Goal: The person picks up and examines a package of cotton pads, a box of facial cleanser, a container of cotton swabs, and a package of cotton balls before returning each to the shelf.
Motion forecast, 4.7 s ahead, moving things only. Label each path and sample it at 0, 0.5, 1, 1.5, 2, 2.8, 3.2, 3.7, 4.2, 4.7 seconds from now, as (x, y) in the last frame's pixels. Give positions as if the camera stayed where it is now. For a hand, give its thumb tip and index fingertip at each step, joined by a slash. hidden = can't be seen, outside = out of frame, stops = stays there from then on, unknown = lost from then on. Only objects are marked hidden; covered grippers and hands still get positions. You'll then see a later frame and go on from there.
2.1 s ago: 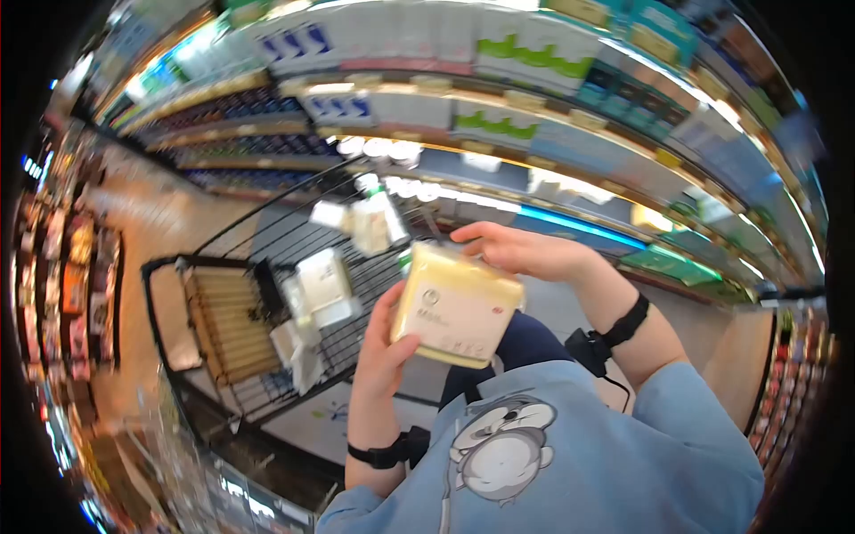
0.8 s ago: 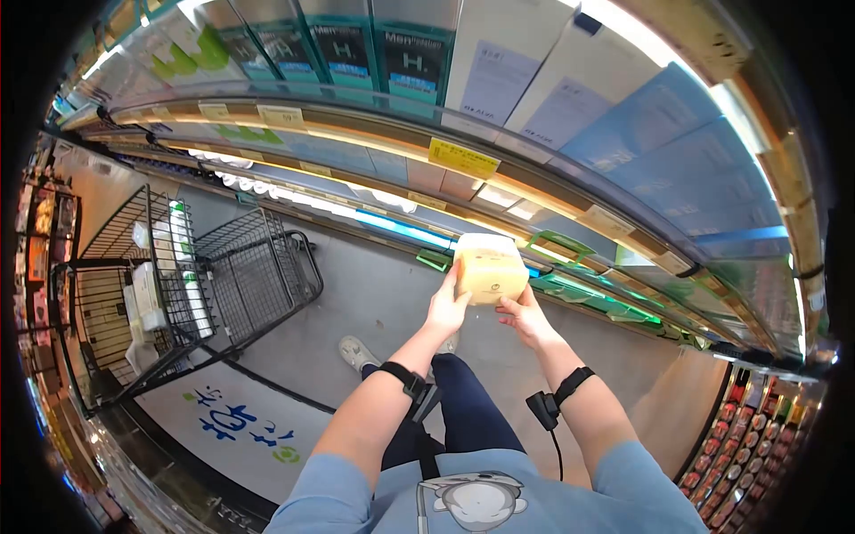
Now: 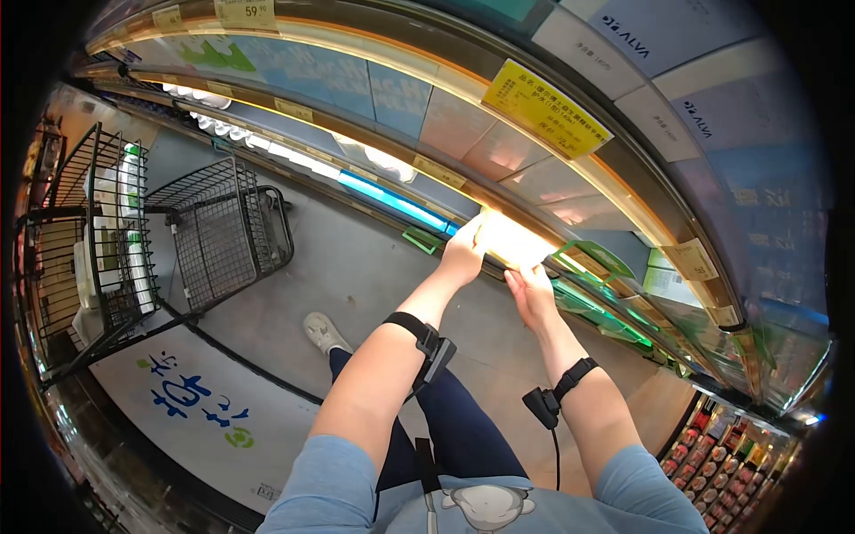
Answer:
small white box with cream label: (92, 219) (92, 219) (92, 219) (92, 219) (92, 219) (92, 219) (92, 219) (102, 209) (104, 220) (48, 271)
left hand: (484, 241)/(483, 219) (486, 241)/(484, 212) (493, 241)/(492, 210) (496, 239)/(491, 215) (476, 283)/(482, 249) (121, 406)/(115, 374) (57, 346)/(56, 324) (53, 362)/(49, 345) (54, 319)/(55, 300) (35, 304)/(43, 274)
right hand: (523, 262)/(523, 251) (530, 251)/(527, 243) (558, 255)/(545, 259) (561, 256)/(548, 260) (549, 263)/(534, 277) (249, 286)/(258, 283) (57, 252)/(55, 233) (96, 203)/(97, 176) (102, 226)/(97, 198) (34, 283)/(44, 229)

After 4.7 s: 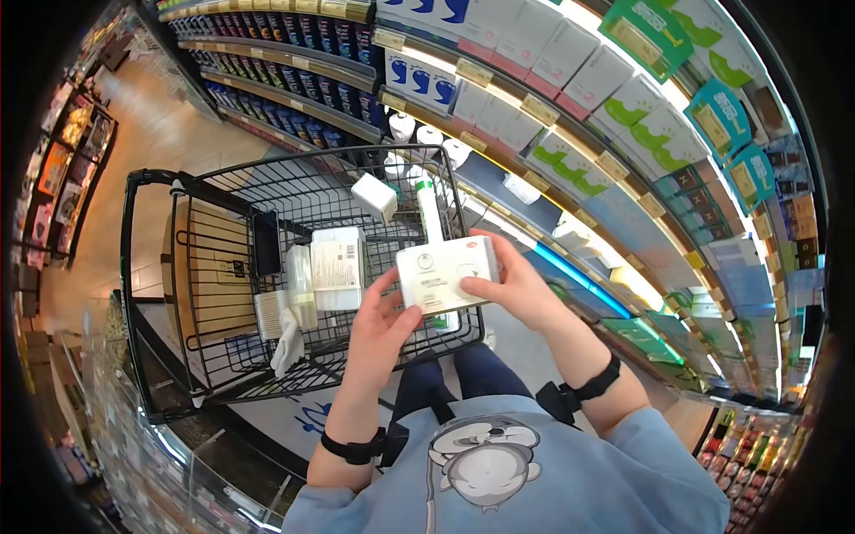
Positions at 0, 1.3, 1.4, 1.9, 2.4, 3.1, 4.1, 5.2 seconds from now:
small white box with cream label: (448, 275) (521, 313) (527, 308) (563, 278) (527, 222) (516, 197) stops
black wire shopping cart: (307, 280) (307, 280) (307, 280) (307, 280) (307, 280) (307, 280) (307, 280) (283, 259)
left hand: (412, 308)/(394, 274) (488, 287)/(486, 294) (500, 293)/(492, 278) (548, 283)/(541, 257) (521, 226)/(509, 209) (507, 208)/(494, 186) (517, 246)/(503, 219) (300, 278)/(284, 251)
right hand: (461, 283)/(469, 232) (566, 284)/(539, 307) (571, 291)/(546, 297) (572, 298)/(576, 276) (544, 242)/(551, 232) (528, 213)/(531, 203) (491, 237)/(476, 226) (395, 227)/(411, 189)

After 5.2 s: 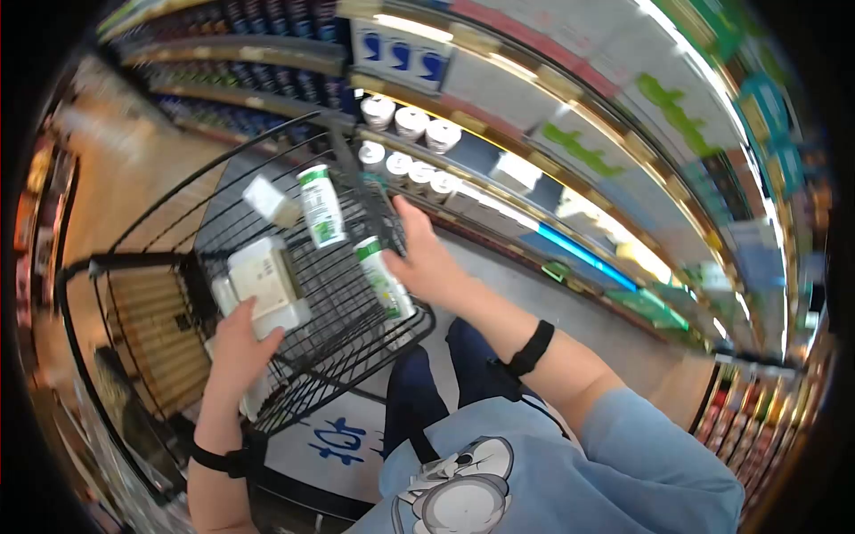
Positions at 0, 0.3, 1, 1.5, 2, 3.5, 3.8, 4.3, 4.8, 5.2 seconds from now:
large clear cotton pad box with cream and green sleeve: (269, 284) (275, 281) (300, 272) (262, 295) (362, 383) (569, 375) (549, 340) (535, 319) (538, 319) (524, 320)
black wire shopping cart: (261, 294) (269, 275) stops
left hand: (284, 334)/(258, 299) (286, 283)/(238, 262) (319, 288)/(266, 245) (217, 291)/(246, 283) (287, 339)/(355, 337) (551, 371)/(526, 331) (530, 337)/(518, 333) (521, 332)/(505, 331) (499, 325)/(485, 324) (490, 330)/(480, 318)
right hand: (392, 252)/(405, 198) (434, 296)/(449, 239) (476, 295)/(484, 256) (482, 286)/(490, 245) (434, 358)/(395, 293) (584, 346)/(563, 309) (597, 322)/(574, 313) (565, 329)/(558, 317) (569, 322)/(559, 311) (558, 322)/(549, 302)

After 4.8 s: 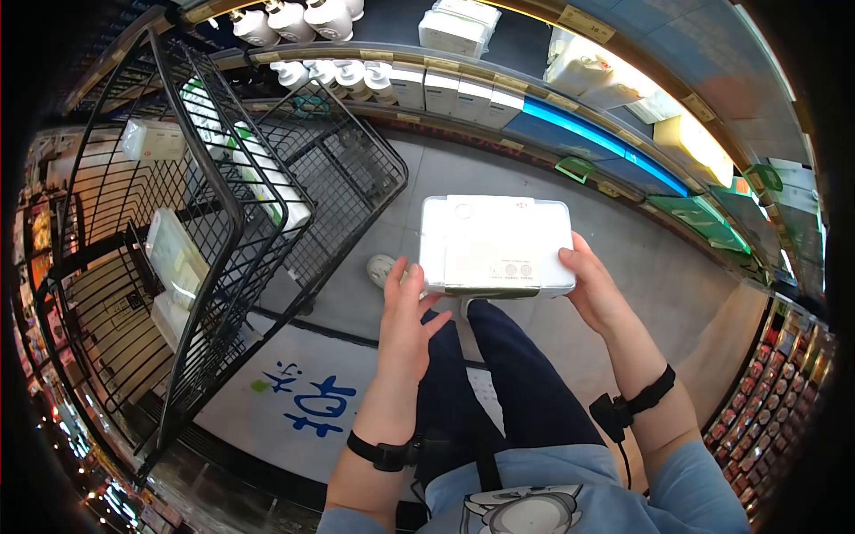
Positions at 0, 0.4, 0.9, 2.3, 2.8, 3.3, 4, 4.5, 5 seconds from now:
large clear cotton pad box with cream and green sleeve: (496, 247) (459, 253) (472, 278) (506, 269) (514, 281) (514, 277) (502, 275) (494, 280) (482, 288)
left hand: (407, 266)/(410, 262) (386, 278)/(389, 254) (384, 263)/(425, 276) (411, 239)/(451, 286) (436, 242)/(458, 305) (438, 243)/(457, 303) (426, 245)/(447, 315) (414, 253)/(437, 316) (407, 261)/(429, 327)
right hand: (561, 251)/(551, 228) (527, 254)/(523, 212) (549, 215)/(519, 268) (574, 218)/(550, 263) (578, 222)/(560, 288) (579, 219)/(557, 278) (564, 214)/(546, 273) (556, 215)/(541, 278) (538, 225)/(534, 289)

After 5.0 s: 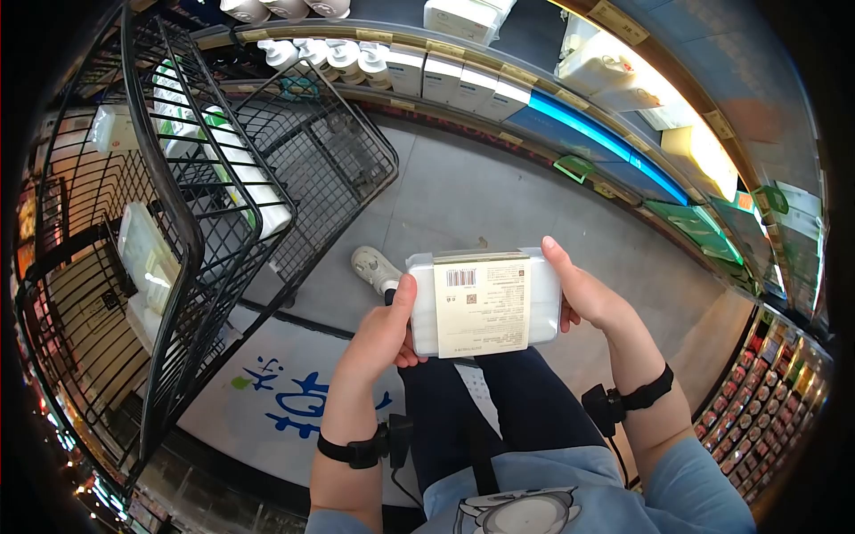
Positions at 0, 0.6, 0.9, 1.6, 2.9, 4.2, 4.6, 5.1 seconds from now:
large clear cotton pad box with cream and green sleeve: (484, 303) (470, 303) (465, 304) (470, 300) (475, 275) (446, 204) (422, 212) (410, 216)
left hand: (402, 273)/(422, 342) (394, 280)/(423, 329) (395, 282)/(418, 342) (405, 275)/(423, 334) (415, 238)/(422, 302) (355, 174)/(393, 189) (355, 169)/(378, 183) (356, 204)/(374, 199)
right hand: (549, 238)/(536, 303) (525, 241)/(518, 299) (518, 243)/(512, 299) (524, 244)/(515, 301) (535, 228)/(519, 290) (475, 205)/(484, 207) (452, 207)/(461, 203) (443, 208)/(456, 205)

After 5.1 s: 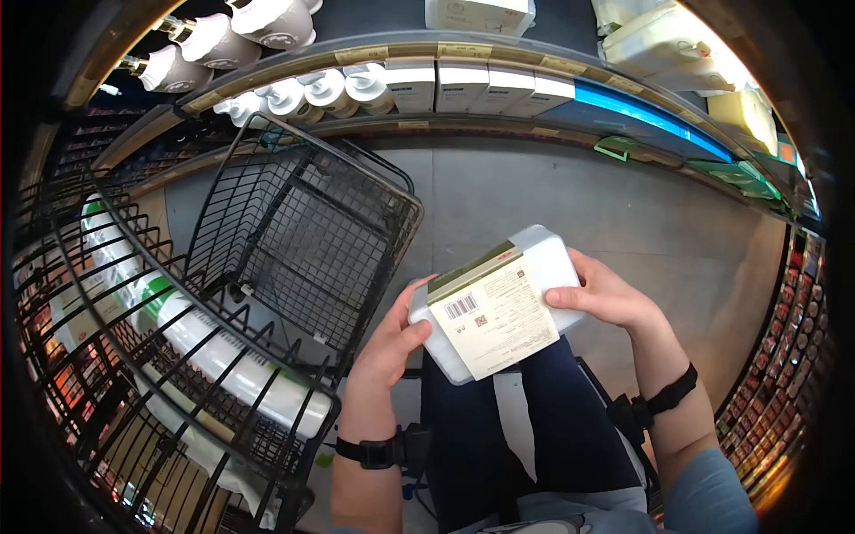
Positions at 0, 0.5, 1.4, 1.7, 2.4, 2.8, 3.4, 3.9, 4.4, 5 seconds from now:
large clear cotton pad box with cream and green sleeve: (496, 304) (505, 297) (517, 258) (518, 267) (510, 265) (506, 262) (499, 262) (486, 264) (508, 255) (454, 237)
left hand: (427, 318)/(435, 282) (440, 331)/(431, 291) (483, 291)/(493, 278) (486, 301)/(494, 287) (484, 304)/(487, 297) (481, 301)/(484, 297) (474, 302)/(477, 300) (458, 313)/(464, 308) (465, 319)/(448, 290) (515, 310)/(482, 286)
right hand: (545, 297)/(539, 263) (550, 259)/(539, 228) (553, 229)/(549, 204) (554, 238)/(549, 215) (546, 230)/(537, 208) (541, 222)/(532, 205) (536, 221)/(525, 203) (524, 218)/(512, 198) (527, 167)/(516, 135) (528, 230)/(507, 190)

